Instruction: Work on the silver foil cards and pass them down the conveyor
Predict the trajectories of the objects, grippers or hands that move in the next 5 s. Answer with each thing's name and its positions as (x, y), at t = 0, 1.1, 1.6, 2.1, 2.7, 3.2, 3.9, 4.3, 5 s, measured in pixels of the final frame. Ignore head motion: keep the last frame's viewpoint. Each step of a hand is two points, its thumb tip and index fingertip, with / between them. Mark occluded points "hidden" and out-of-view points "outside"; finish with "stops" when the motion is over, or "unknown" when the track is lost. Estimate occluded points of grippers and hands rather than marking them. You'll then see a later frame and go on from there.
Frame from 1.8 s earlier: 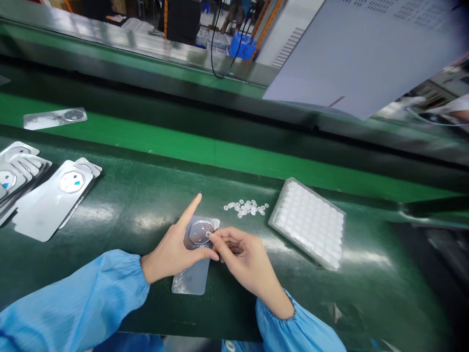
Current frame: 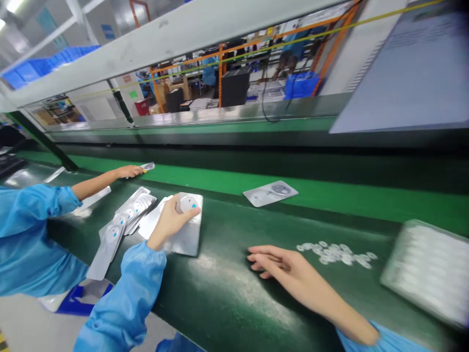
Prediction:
silver foil card: (270, 194) (270, 194) (260, 179) stops
silver foil card: (185, 226) (258, 259) (275, 242) (261, 255) (279, 281) (278, 284) (276, 283) (278, 280) (280, 278)
left hand: (199, 210)/(191, 204) (266, 223)/(260, 215) (253, 195)/(257, 193) (270, 234)/(262, 230) (292, 263)/(283, 242) (290, 266)/(284, 243) (289, 265)/(278, 240) (289, 261)/(277, 239) (295, 259)/(273, 237)
right hand: (253, 256)/(244, 253) (265, 264)/(266, 279) (288, 250)/(279, 263) (272, 263)/(272, 277) (296, 260)/(282, 249) (294, 261)/(285, 257) (294, 263)/(287, 260) (352, 276)/(344, 282) (375, 296)/(349, 273)

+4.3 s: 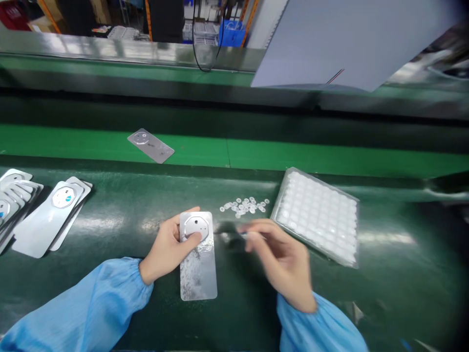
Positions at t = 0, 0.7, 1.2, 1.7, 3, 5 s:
silver foil card: (198, 256) (199, 254) (197, 252) hidden (193, 267) (191, 152)
right hand: (252, 236)/(246, 241) (264, 241)/(250, 227) (223, 342)/(220, 305) (238, 301)/(232, 311) (211, 248)/(212, 258) (199, 152)/(205, 161)

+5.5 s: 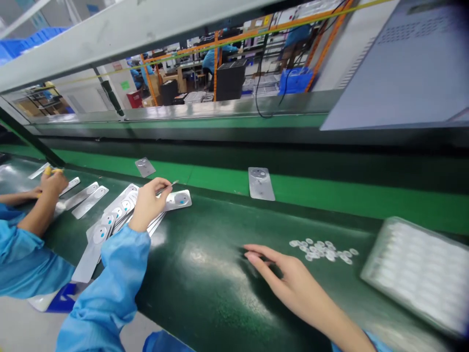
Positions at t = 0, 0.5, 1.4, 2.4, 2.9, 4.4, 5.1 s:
silver foil card: (167, 187) (260, 273) (265, 282) (263, 275) (264, 280) (268, 292) (267, 287)
left hand: (176, 190)/(175, 188) (272, 257)/(267, 252) (275, 269)/(269, 274) (278, 263)/(270, 268) (276, 268)/(268, 271) (275, 274)/(267, 280) (276, 272)/(272, 275)
right hand: (249, 255)/(241, 249) (261, 274)/(270, 298) (281, 270)/(269, 257) (281, 270)/(274, 265) (294, 271)/(289, 268) (280, 274)/(271, 264) (285, 268)/(281, 277)

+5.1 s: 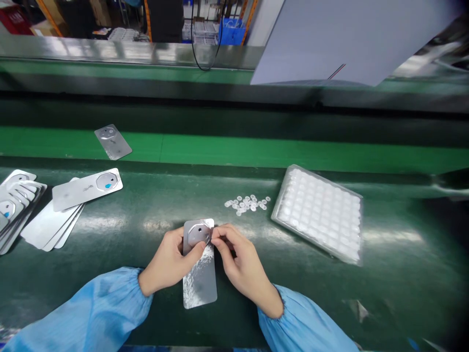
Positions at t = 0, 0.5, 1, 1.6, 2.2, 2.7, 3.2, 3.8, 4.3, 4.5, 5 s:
silver foil card: (199, 265) (197, 258) (201, 260) (211, 271) (207, 263) (202, 260) (202, 250) (221, 247) (316, 261) (397, 246) (443, 249)
left hand: (209, 242)/(206, 245) (205, 237)/(201, 217) (210, 246)/(199, 213) (212, 258)/(209, 224) (210, 250)/(202, 218) (212, 244)/(199, 213) (211, 234)/(194, 200) (262, 237)/(233, 194) (412, 275)/(366, 223) outside/(442, 206) outside

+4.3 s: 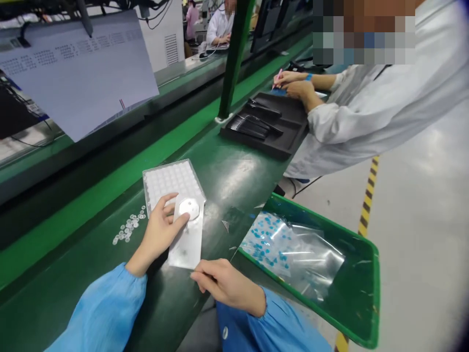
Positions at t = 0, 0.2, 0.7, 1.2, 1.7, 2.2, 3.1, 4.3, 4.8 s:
silver foil card: (187, 233) (216, 183) (236, 164) (238, 166) (238, 166) (238, 166) (220, 167) hidden hidden
left hand: (192, 212)/(178, 195) (216, 172)/(201, 158) (237, 154)/(225, 140) (290, 257)/(306, 251) (262, 253)/(270, 255) (214, 215)/(216, 225) (253, 301)/(240, 287) (247, 280)/(241, 283) (252, 274)/(247, 283)
right hand: (193, 277)/(199, 291) (234, 261)/(229, 276) (286, 251)/(273, 258) (290, 248)/(276, 258) (250, 254)/(259, 257) (232, 195)/(238, 201) (231, 174)/(233, 168) (268, 121)/(272, 118) unknown

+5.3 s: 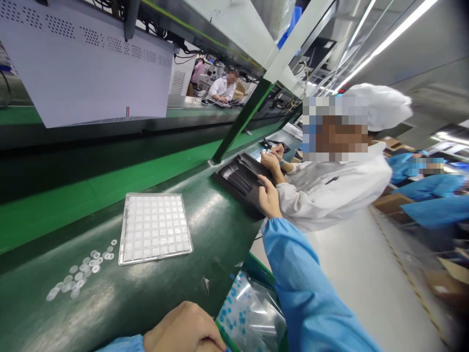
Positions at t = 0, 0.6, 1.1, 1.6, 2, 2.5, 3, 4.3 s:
right hand: (257, 184)/(253, 179) (305, 335)/(294, 320) unknown

